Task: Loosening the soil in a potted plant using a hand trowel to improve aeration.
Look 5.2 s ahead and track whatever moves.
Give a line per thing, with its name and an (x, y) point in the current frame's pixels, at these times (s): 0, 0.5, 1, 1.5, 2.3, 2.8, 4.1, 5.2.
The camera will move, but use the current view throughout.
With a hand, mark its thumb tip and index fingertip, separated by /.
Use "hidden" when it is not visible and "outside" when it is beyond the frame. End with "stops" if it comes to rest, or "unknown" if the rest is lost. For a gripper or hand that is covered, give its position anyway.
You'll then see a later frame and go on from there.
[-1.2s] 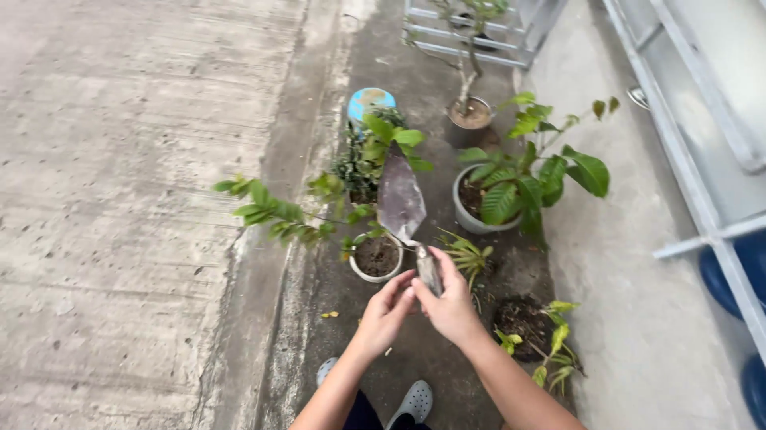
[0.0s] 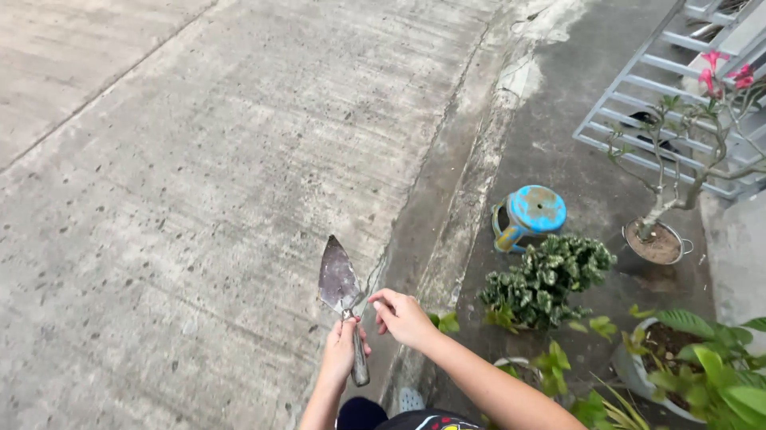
metal hand trowel: (343, 305) (356, 170) (428, 97) (497, 78) (520, 131) (518, 130) (362, 217) outside
blue plastic stool: (530, 217) (530, 217) (530, 217) (530, 217) (536, 211) (506, 183) (308, 230) outside
left hand: (351, 320)/(359, 321) (359, 179)/(362, 187) (429, 104)/(429, 113) (493, 84)/(487, 91) (515, 132)/(509, 135) (503, 123)/(503, 126) (356, 196)/(365, 208) outside
right hand: (377, 303)/(368, 306) (376, 167)/(376, 177) (441, 120)/(443, 116) (489, 113)/(494, 108) (536, 181)/(545, 196) (515, 148)/(515, 166) (323, 212)/(306, 201) outside

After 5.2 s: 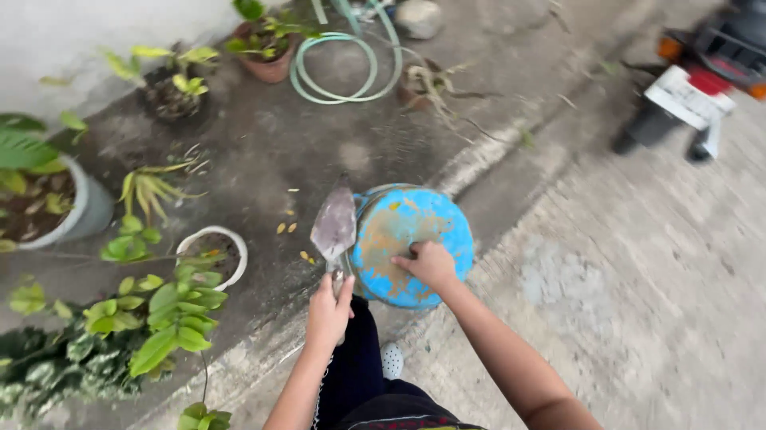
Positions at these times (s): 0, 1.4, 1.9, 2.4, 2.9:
metal hand trowel: (334, 254) (269, 138) (197, 97) (96, 71) (79, 49)
blue plastic stool: (410, 245) (308, 119) (296, 124) stops
left hand: (352, 279)/(341, 277) (285, 132)/(291, 144) (211, 92)/(223, 104) (105, 65)/(124, 81) (94, 45)/(112, 54)
right hand: (393, 259)/(420, 266) (314, 125)/(314, 120) (234, 102)/(243, 100) (144, 84)/(155, 102) (132, 56)/(133, 61)

